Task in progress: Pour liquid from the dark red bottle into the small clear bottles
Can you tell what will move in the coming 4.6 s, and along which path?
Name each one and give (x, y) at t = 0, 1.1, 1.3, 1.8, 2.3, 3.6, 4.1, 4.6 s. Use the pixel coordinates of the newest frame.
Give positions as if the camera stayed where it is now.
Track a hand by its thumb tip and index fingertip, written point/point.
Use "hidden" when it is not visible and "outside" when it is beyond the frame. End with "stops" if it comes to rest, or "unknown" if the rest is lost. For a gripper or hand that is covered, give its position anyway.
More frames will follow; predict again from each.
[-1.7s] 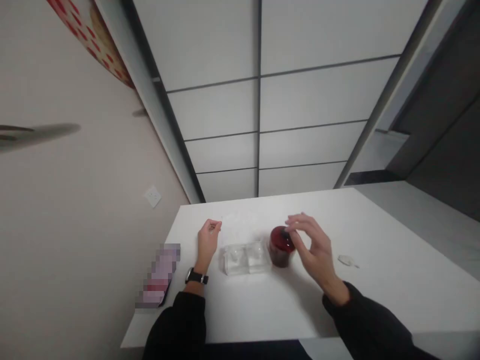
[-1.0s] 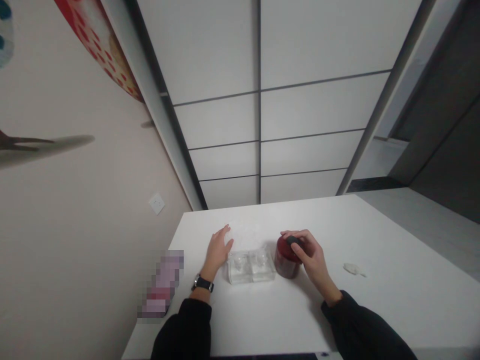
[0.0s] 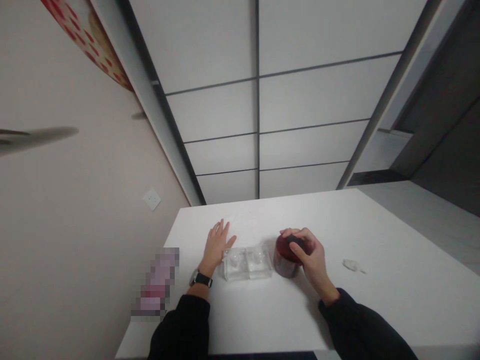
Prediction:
small black bottle cap: (293, 241) (292, 248) (291, 245) (291, 249) (297, 217) (279, 235) stops
left hand: (234, 237)/(230, 225) (234, 237)/(229, 225) (234, 237)/(229, 225) (234, 237)/(230, 225) (234, 236)/(228, 223) (241, 273)/(238, 249) (242, 274)/(241, 251) (234, 265)/(237, 243)
right hand: (290, 242)/(292, 241) (284, 252)/(284, 242) (284, 252)/(283, 239) (287, 254)/(278, 245) (290, 218)/(296, 230) (276, 235)/(293, 245) unknown

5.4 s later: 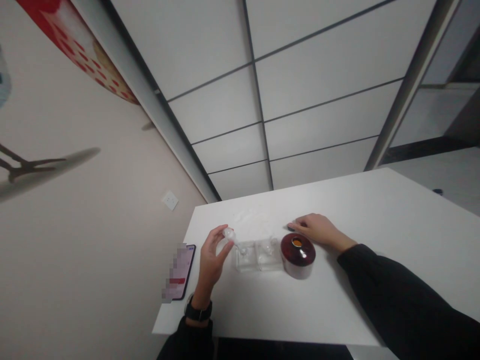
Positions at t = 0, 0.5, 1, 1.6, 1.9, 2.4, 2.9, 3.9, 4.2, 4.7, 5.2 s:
white pump top with tube: (229, 235) (232, 232) (236, 216) (246, 219) stops
left hand: (232, 240)/(225, 228) (235, 238)/(229, 225) (239, 211)/(236, 209) (265, 252)/(263, 223) (268, 253)/(268, 229) (271, 253)/(269, 240) (270, 253)/(266, 237) (267, 267)/(271, 230) (269, 267)/(272, 228) (272, 268)/(275, 228) (268, 244)/(264, 223)
right hand: (287, 224)/(302, 235) (287, 224)/(300, 234) (287, 224)/(300, 234) (288, 216)/(299, 228) (286, 217)/(279, 233) (285, 222)/(277, 246) stops

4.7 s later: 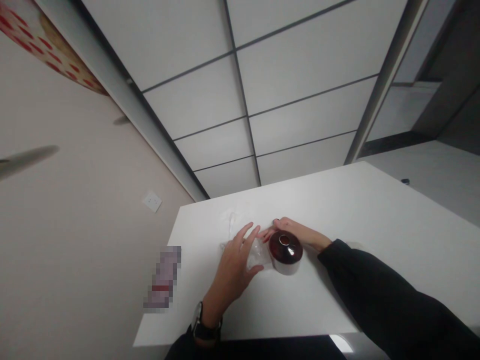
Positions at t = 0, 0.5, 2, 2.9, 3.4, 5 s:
white pump top with tube: (255, 249) (248, 241) (244, 215) (244, 219) stops
left hand: (258, 268)/(259, 228) (252, 244)/(247, 224) (251, 214)/(249, 208) (226, 219)/(226, 209) (235, 274)/(225, 242) (237, 275)/(228, 241)
right hand: (273, 221)/(265, 245) (273, 221)/(266, 245) (282, 203)/(268, 229) (288, 202)/(270, 226) (302, 232)/(269, 221) unknown

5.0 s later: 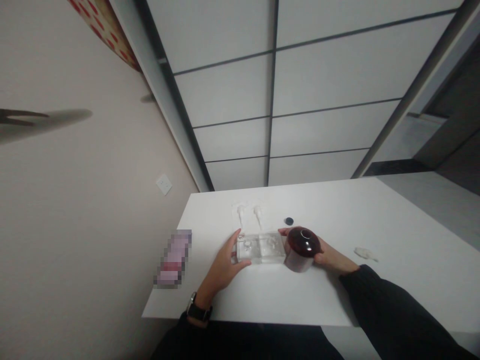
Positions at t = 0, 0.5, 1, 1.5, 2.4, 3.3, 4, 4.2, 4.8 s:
dark red round bottle: hidden (302, 249) (302, 249) (313, 256) (282, 284) (278, 284) stops
square clear bottle: (248, 249) (253, 247) (253, 247) (246, 251) (237, 265) (244, 274) (246, 275) stops
left hand: (248, 263)/(240, 231) (267, 263)/(260, 221) (266, 261)/(260, 223) (252, 265)/(235, 225) (238, 286)/(227, 249) (245, 292)/(246, 248) (244, 293)/(251, 246) stops

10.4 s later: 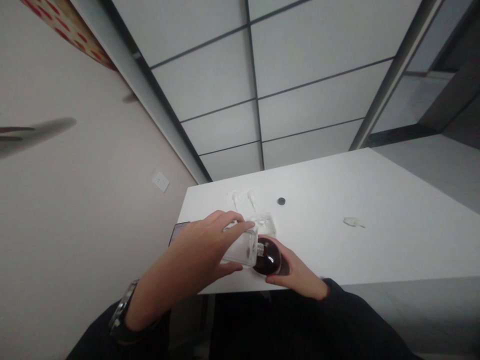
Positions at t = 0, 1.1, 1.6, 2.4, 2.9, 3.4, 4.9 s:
square clear bottle: (241, 247) (244, 249) (246, 249) (248, 248) (247, 248) (250, 248) (263, 247)
left hand: (233, 263)/(252, 229) (236, 263)/(255, 234) (237, 261)/(257, 236) (237, 262)/(259, 237) (237, 262)/(260, 237) (242, 262)/(265, 238) (264, 271)/(277, 256)

